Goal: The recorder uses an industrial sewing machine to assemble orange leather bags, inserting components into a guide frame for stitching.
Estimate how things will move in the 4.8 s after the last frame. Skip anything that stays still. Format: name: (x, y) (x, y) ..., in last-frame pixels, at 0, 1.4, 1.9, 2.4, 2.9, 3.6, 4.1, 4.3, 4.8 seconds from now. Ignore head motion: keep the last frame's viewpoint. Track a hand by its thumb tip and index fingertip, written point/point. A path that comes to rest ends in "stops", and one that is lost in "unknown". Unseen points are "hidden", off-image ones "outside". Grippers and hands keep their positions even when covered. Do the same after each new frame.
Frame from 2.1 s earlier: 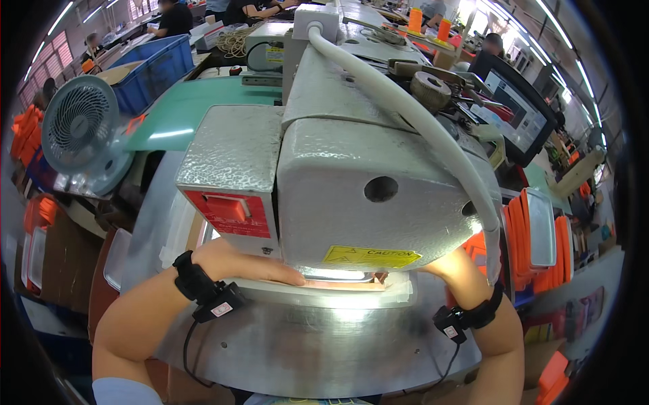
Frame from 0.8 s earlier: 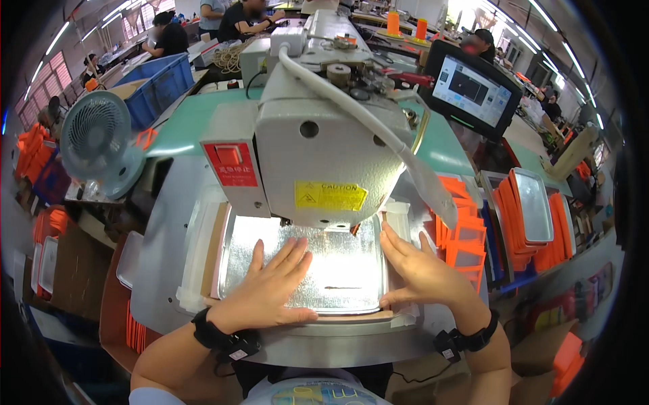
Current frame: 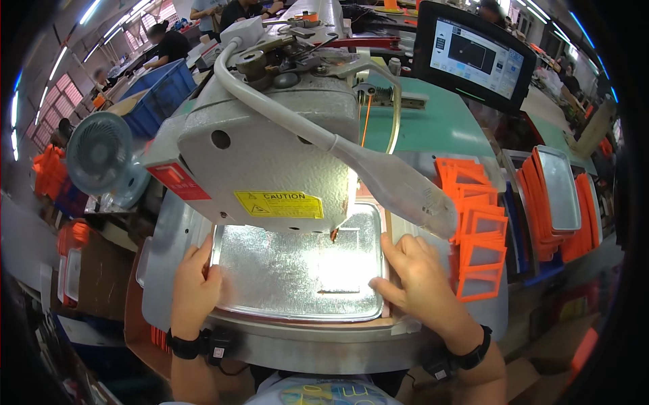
orange case shell with silver lining: (296, 263) (222, 242) (125, 258) (160, 235) (152, 274) (185, 231) (152, 243) (153, 243) (132, 301)
left hand: (216, 268)/(212, 235) (225, 291)/(216, 270) (136, 307)/(135, 292) (167, 278)/(166, 257) (159, 304)/(156, 267) (189, 270)/(180, 248) (161, 282)/(160, 269) (163, 284)/(161, 270) (139, 288)/(141, 294)
right hand: (376, 284)/(387, 237) (309, 269)/(317, 253) (290, 316)/(282, 304) (347, 224)/(349, 228) (308, 309)/(296, 303) (355, 216)/(356, 221) (292, 350)/(272, 342) (297, 339)/(280, 333) (297, 336)/(284, 335)

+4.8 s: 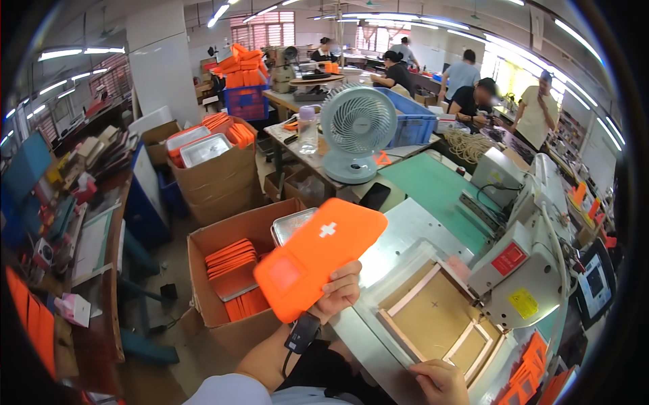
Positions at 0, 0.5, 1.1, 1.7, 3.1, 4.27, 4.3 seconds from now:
orange case shell with silver lining: (318, 255) (296, 247) (301, 248) (306, 248) (298, 229) (322, 228) (322, 228)
left hand: (337, 253)/(340, 261) (319, 267)/(330, 279) (326, 271)/(337, 282) (328, 263)/(340, 288) (282, 244)/(286, 232) (414, 350)/(437, 333) (411, 344)/(436, 324)
right hand: (422, 375)/(416, 369) (423, 376)/(416, 368) (423, 374)/(416, 368) (423, 375)/(417, 369) (515, 346)/(511, 350) (525, 319)/(529, 310) (522, 323)/(529, 313)

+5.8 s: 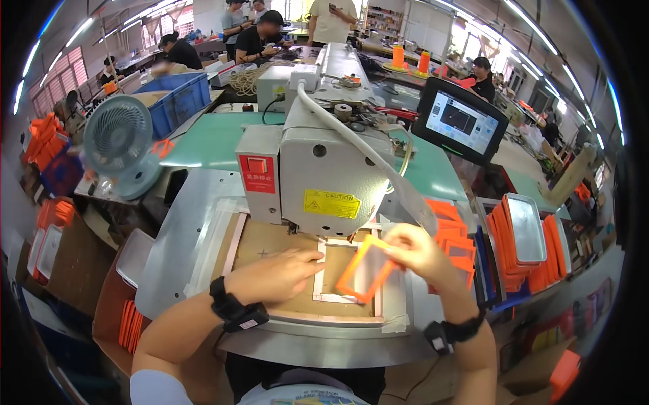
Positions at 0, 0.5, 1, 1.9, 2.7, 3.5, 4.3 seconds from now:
orange case shell with silver lining: (525, 229) (525, 229) (525, 229) (525, 229) (521, 230) (562, 229) (304, 350)
orange rectangular window frame: (367, 268) (342, 272) (340, 272) (332, 267) (337, 288) (334, 269) (343, 276)
left hand: (304, 282)/(323, 266) (311, 290)/(328, 267) (318, 288)/(332, 261) (313, 295)/(324, 268) (311, 296)/(320, 273) (308, 291)/(319, 267) (211, 360)/(224, 346)
right hand: (385, 253)/(388, 247) (347, 254)/(352, 252) (359, 257)/(356, 248) (345, 296)/(351, 268) (519, 263)/(516, 261) (586, 289)/(584, 281) (401, 393)/(409, 365)

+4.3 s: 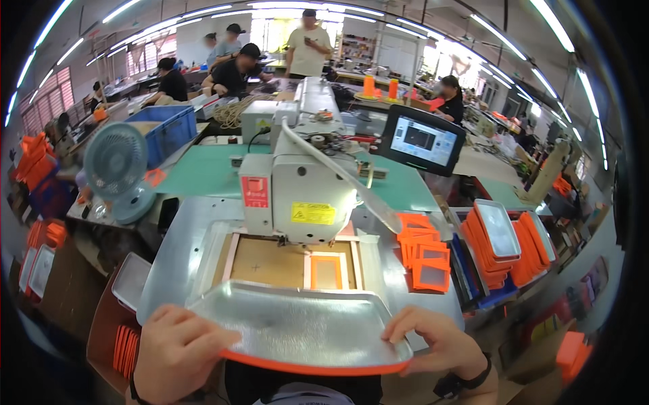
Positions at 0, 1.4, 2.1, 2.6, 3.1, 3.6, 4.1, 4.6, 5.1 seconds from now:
orange case shell with silver lining: (300, 326) (291, 272) (301, 272) (294, 274) (290, 274) (300, 271) (319, 268) stops
left hand: (217, 354)/(231, 337) (257, 316)/(262, 307) (279, 311)/(291, 271) (283, 310)/(299, 275) (297, 327)/(304, 277) (296, 328)/(318, 288) unknown
right hand: (394, 371)/(395, 343) (362, 317)/(354, 296) (356, 316)/(354, 298) (357, 321)/(351, 300) (357, 321)/(351, 301) (355, 318)/(356, 302) (355, 274)/(344, 266) (362, 267)/(346, 263) (348, 297)/(358, 286)

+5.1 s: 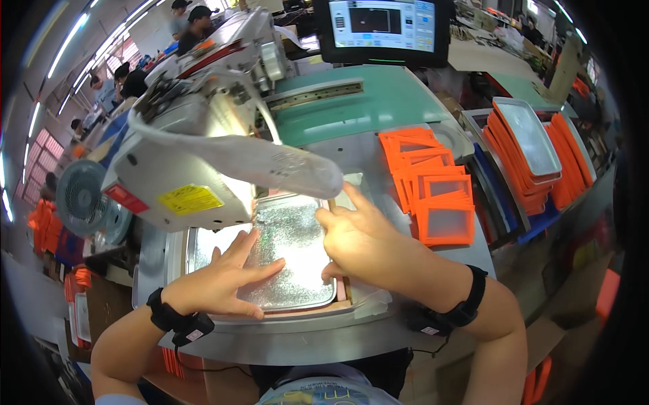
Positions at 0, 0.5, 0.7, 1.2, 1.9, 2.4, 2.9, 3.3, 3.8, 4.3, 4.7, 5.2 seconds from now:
orange case shell with silver lining: (264, 255) (261, 259) (262, 259) (261, 260) (261, 260) (262, 261) (260, 262) (256, 261) (256, 261) (246, 260) (240, 251) (238, 243)
left hand: (263, 322)/(282, 266) (269, 315)/(286, 268) (272, 312)/(278, 262) (287, 307)/(270, 240) (287, 309)/(285, 264) (287, 310)/(283, 266) (283, 311)/(280, 268) (280, 311)/(277, 269) (281, 311)/(279, 268) (266, 310)/(267, 269) (264, 298)/(261, 259) (250, 274)/(251, 233)
right hand: (328, 272)/(341, 253) (357, 267)/(339, 218) (358, 262)/(342, 219) (356, 282)/(351, 231) (356, 280)/(356, 237) (356, 283)/(354, 235) (355, 289)/(337, 221) (350, 289)/(334, 223) (348, 291)/(334, 222) (335, 290)/(325, 225) (330, 280)/(322, 219) (304, 258)/(306, 219)

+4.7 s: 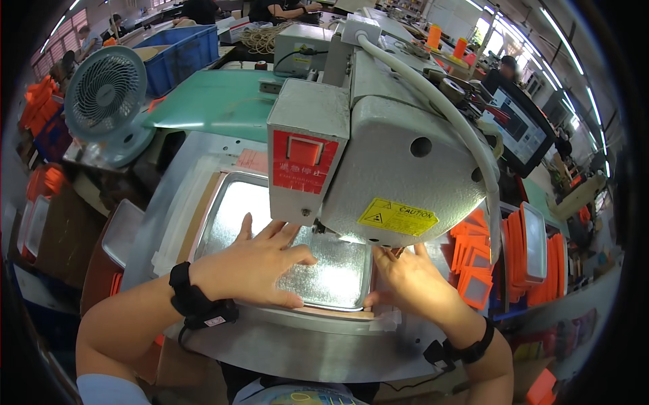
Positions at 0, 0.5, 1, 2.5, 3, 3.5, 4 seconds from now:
orange case shell with silver lining: (284, 245) (284, 235) (315, 251) (307, 270) (309, 273) (362, 238) (305, 277)
left hand: (298, 304)/(306, 262) (292, 274)/(299, 230) (310, 256)/(310, 228) (319, 328)/(312, 252) (312, 333)/(317, 302) (311, 337)/(309, 299) (262, 276)/(246, 237)
right hand: (365, 304)/(378, 246) (356, 278)/(363, 240) (377, 253)/(380, 229) (388, 322)/(397, 258) (380, 330)/(391, 264) (385, 325)/(387, 278) (389, 319)/(389, 281)

